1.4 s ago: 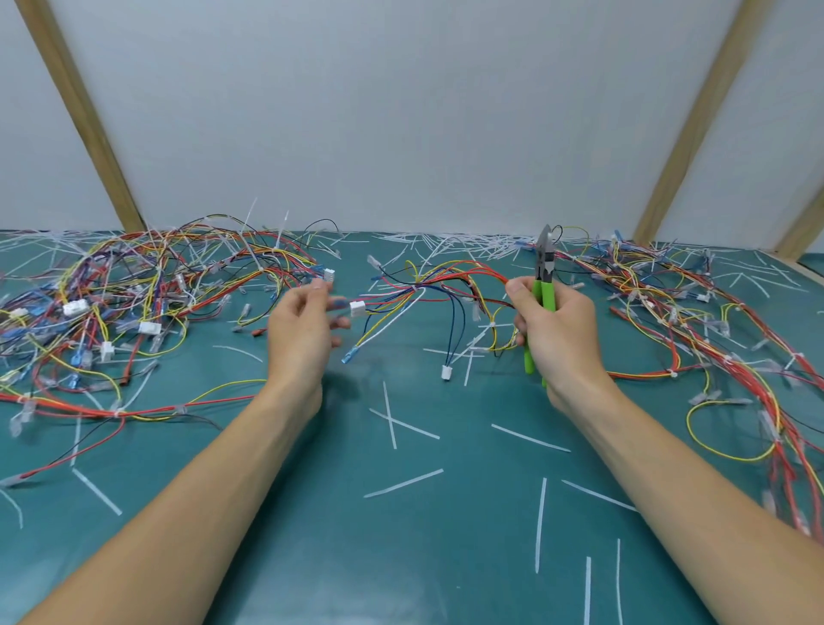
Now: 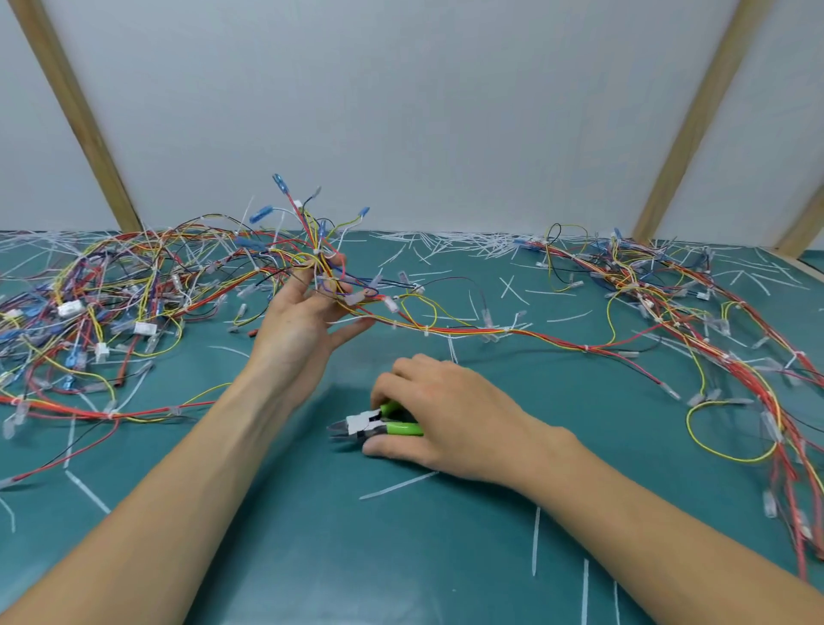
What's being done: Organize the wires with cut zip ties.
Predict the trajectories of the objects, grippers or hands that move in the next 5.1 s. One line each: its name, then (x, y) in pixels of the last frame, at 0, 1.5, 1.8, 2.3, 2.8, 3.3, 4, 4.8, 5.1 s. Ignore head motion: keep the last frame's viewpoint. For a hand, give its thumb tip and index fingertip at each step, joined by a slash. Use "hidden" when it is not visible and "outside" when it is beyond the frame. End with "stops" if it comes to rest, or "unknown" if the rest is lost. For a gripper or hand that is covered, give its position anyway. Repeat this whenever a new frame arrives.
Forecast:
red and yellow wire harness with blue connectors: (444, 330) (404, 307) (377, 349) (369, 388) (370, 388) (350, 393) (401, 309) (542, 317) (483, 372)
left hand: (343, 282)/(347, 259) (304, 290)/(315, 256) (271, 290)/(283, 281) (331, 258)/(349, 296) (269, 267)/(328, 271) (262, 253)/(289, 238) (308, 215)/(287, 159) (523, 169)/(546, 142) (569, 230)/(584, 251)
right hand: (360, 444)/(377, 404) (500, 291)/(506, 278) (503, 301)/(511, 288) (486, 290)/(497, 275) (489, 297)/(477, 287) (469, 304)/(478, 310) (432, 343)/(450, 337) (597, 237)/(575, 262) (610, 218)/(569, 257)

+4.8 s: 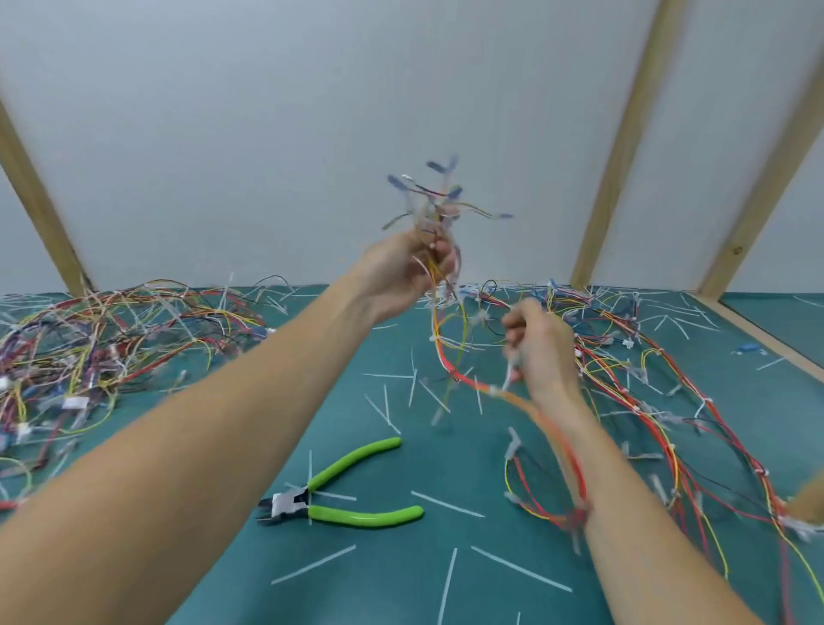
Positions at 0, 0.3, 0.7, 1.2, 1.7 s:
red and yellow wire harness with blue connectors: (463, 379) (412, 434) (419, 445) (510, 389) (587, 419)
left hand: (438, 243)/(456, 220) (489, 294)/(502, 313) (455, 401)/(448, 405) (513, 399)/(498, 411) (577, 434)/(558, 433)
right hand: (507, 304)/(489, 327) (519, 286)/(488, 320) (507, 309)/(495, 316) (537, 233)/(533, 225) (587, 315)/(585, 291)

